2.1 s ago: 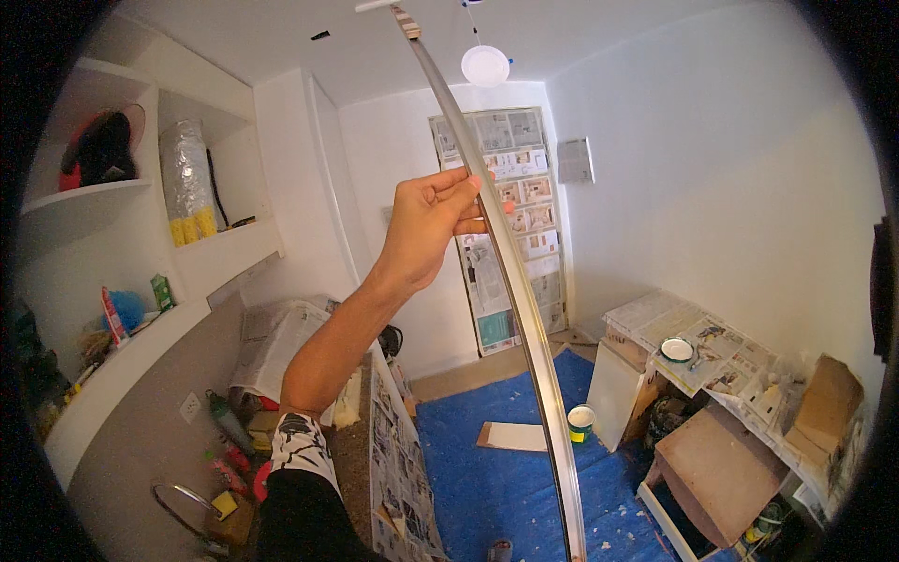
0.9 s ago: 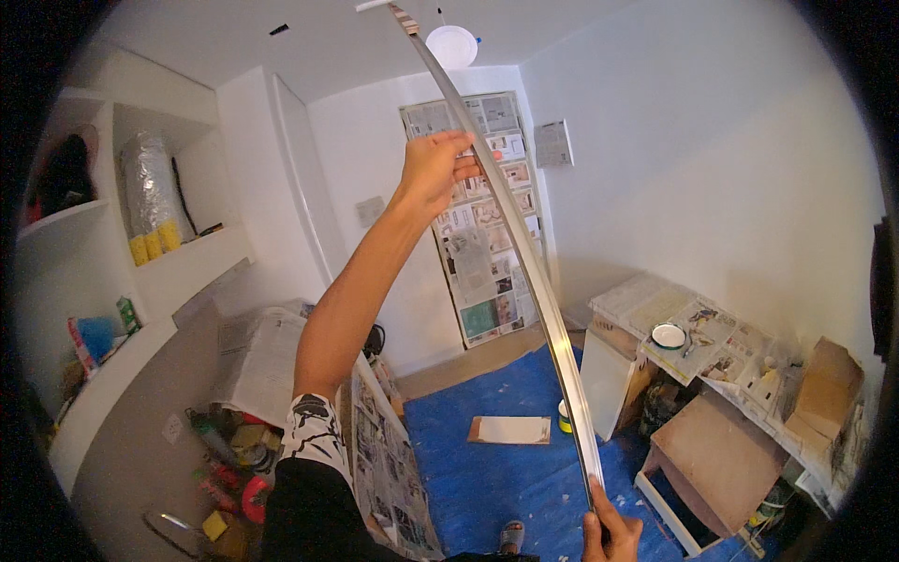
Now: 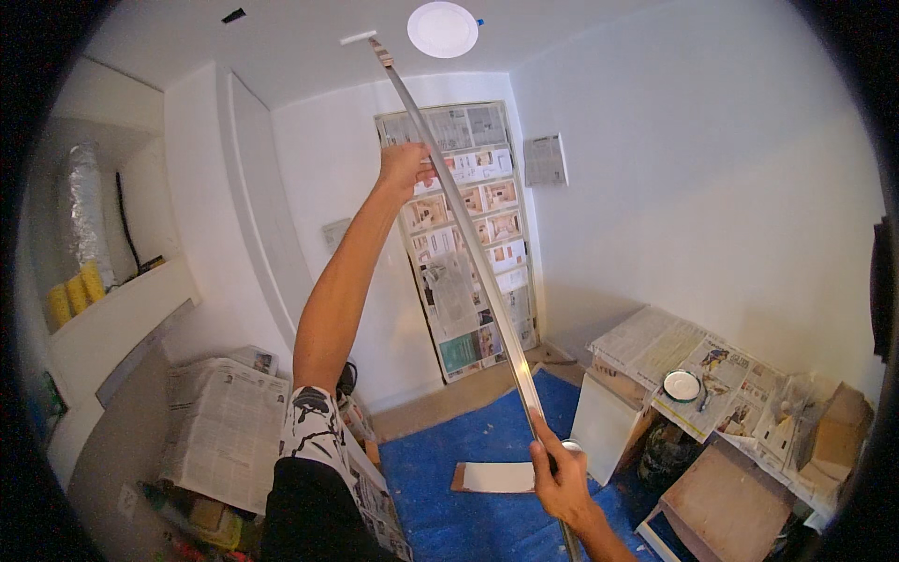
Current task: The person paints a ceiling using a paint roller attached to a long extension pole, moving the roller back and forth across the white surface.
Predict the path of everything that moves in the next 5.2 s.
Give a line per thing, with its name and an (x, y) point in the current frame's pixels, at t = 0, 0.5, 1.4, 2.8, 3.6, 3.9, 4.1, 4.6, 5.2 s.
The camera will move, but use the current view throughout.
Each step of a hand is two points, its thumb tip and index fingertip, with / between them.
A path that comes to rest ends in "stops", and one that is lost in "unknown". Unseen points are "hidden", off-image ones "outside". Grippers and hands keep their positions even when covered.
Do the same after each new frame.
paint roller on long metal extension pole: (476, 253) (660, 417) hidden (512, 233) (745, 426) hidden hidden hidden (489, 301)
left hand: (428, 147)/(433, 149) (574, 160)/(567, 160) unknown
right hand: (537, 447)/(539, 412) outside unknown

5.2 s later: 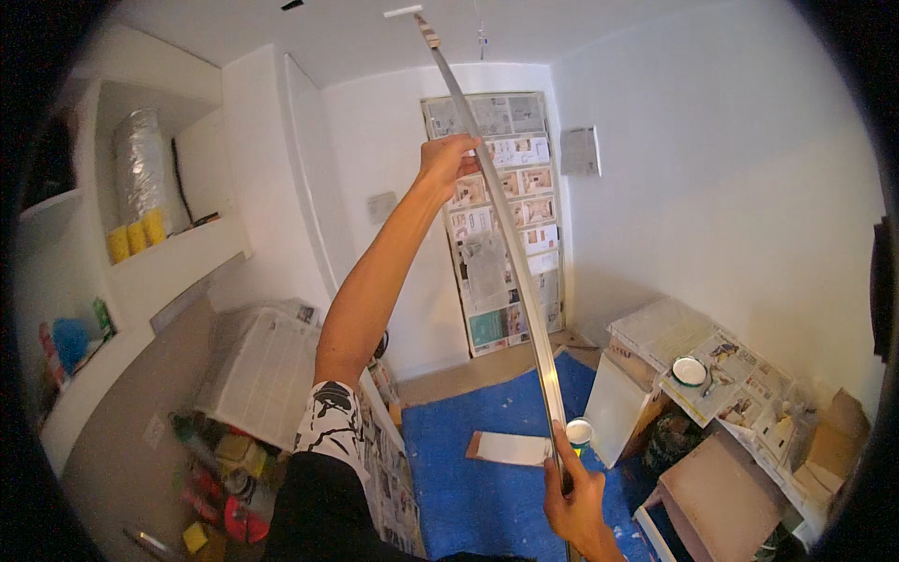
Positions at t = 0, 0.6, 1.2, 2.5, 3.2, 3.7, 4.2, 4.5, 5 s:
paint roller on long metal extension pole: (511, 239) (510, 219) (666, 358) (487, 312) (448, 217) (478, 264) (653, 510) (703, 485) (534, 277)
left hand: (477, 140)/(477, 140) (480, 143)/(481, 143) (628, 181)/(608, 169) (444, 167)/(453, 164) (431, 146)/(432, 145) (451, 171)/(457, 165) (671, 360)/(616, 256) (666, 228)/(627, 184) (491, 144)/(487, 141)
right hand: (553, 467)/(560, 429) (552, 434)/(559, 405) outside outside (476, 374)/(482, 343) (526, 545)/(526, 536) unknown

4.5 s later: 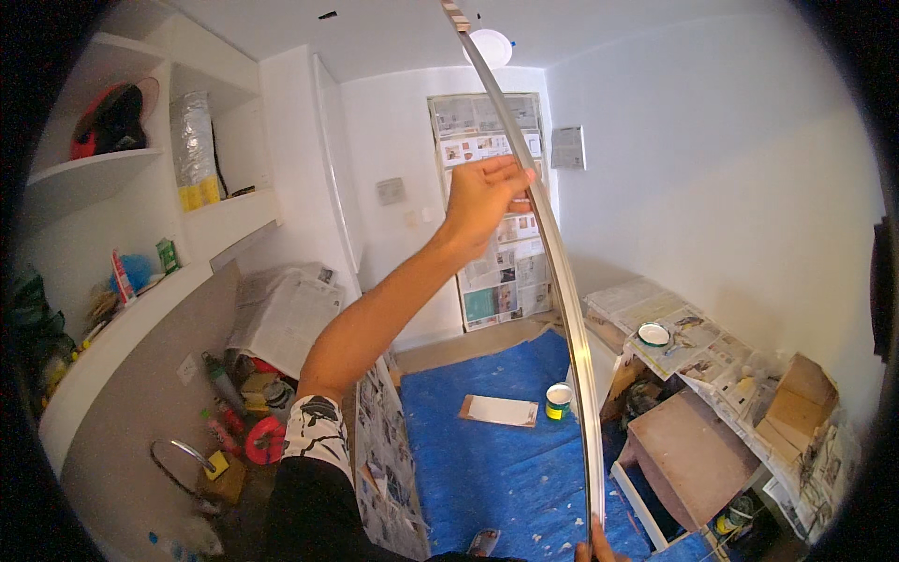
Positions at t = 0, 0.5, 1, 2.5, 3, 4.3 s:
paint roller on long metal extension pole: (558, 260) (502, 214) (482, 191) (541, 197) (515, 180) (573, 212)
left hand: (529, 173)/(527, 162) (483, 145)/(482, 143) (471, 143)/(473, 141) (529, 164)/(525, 158) (506, 151)/(506, 148) (560, 179)/(552, 173)
right hand: (585, 546)/(592, 524) (529, 407)/(535, 380) (495, 293)/(501, 273) (573, 338)/(572, 325) (542, 290)/(543, 274) (608, 353)/(609, 328)

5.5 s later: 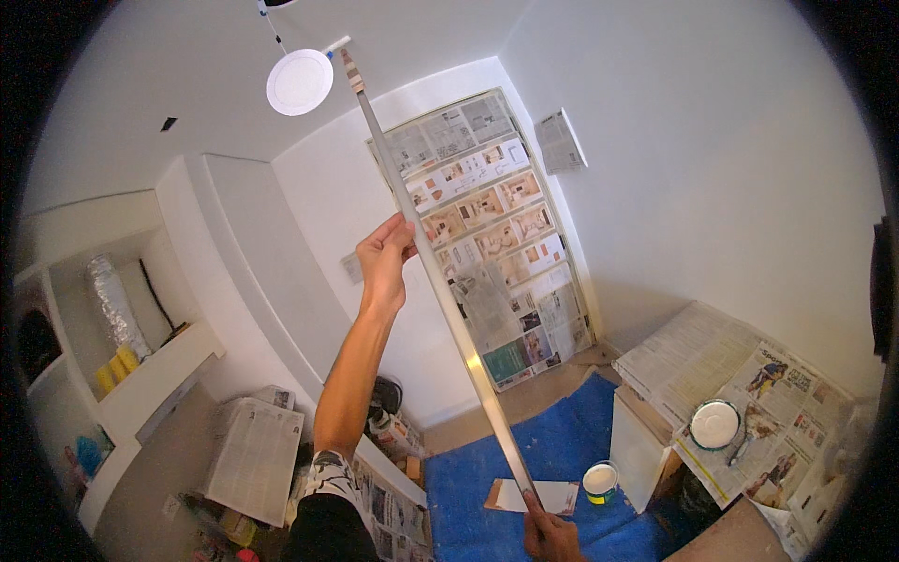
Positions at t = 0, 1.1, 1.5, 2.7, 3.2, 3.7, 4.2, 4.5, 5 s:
paint roller on long metal extension pole: (442, 291) (531, 383) (505, 283) (643, 451) (759, 541) (640, 334) (530, 230) (549, 229) (764, 416)
left hand: (410, 225)/(412, 216) (474, 253)/(465, 226) (454, 189)/(451, 179) (618, 322)/(564, 255) unknown
right hand: (532, 522)/(532, 496) outside (580, 536)/(592, 495) outside unknown

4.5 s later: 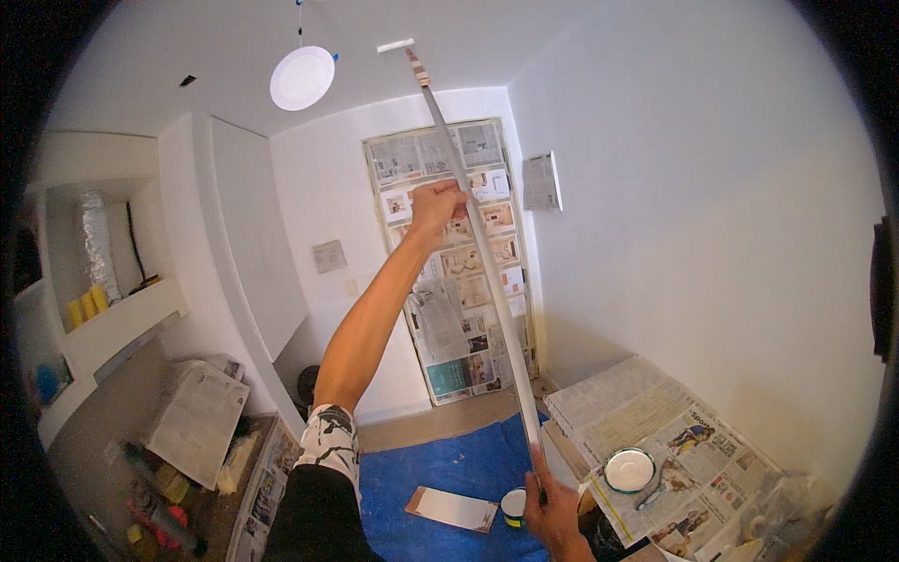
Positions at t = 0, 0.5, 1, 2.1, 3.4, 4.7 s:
paint roller on long metal extension pole: (492, 274) (603, 454) (708, 544) (561, 250) outside (102, 511)
left hand: (466, 195)/(466, 185) (591, 356)/(555, 288) (777, 426)/(731, 324) (524, 174)/(522, 168) unknown
right hand: (529, 482)/(540, 448) outside unknown

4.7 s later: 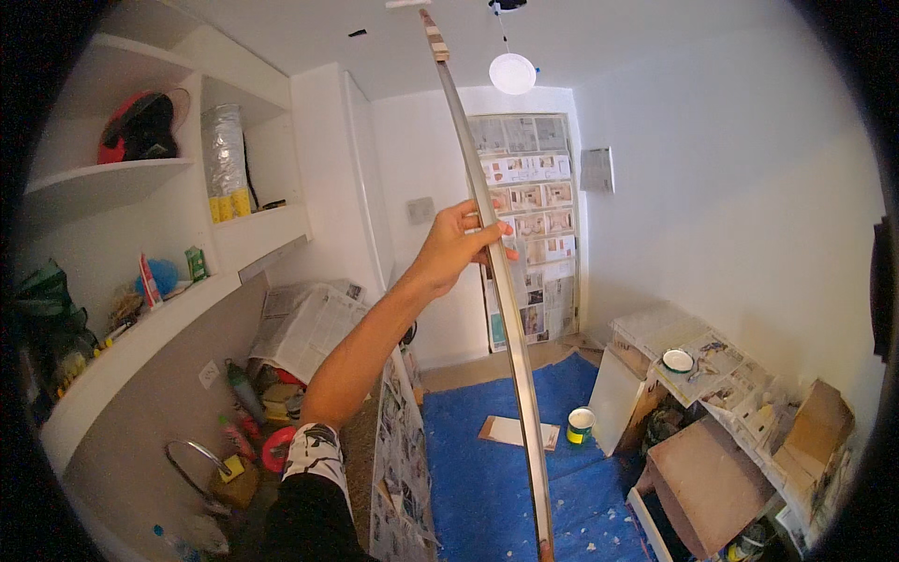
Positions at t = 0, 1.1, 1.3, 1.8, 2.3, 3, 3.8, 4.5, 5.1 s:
paint roller on long metal extension pole: (508, 302) (471, 224) (468, 218) (492, 254) (473, 324) (426, 306) (426, 239) (423, 229) (404, 287)
left hand: (508, 226)/(507, 210) (466, 169)/(467, 169) (464, 168)/(466, 167) (483, 201)/(490, 197) (460, 255)/(472, 245) (412, 227)/(427, 222) (419, 175)/(426, 175) (414, 168)/(424, 167) (390, 184)/(411, 184)
right hand: outside (486, 346)/(491, 322) (486, 336)/(491, 315) (520, 461)/(522, 451) outside/(511, 559) outside/(475, 549) (446, 393)/(452, 367) (444, 374)/(448, 350) (454, 558)/(458, 535)

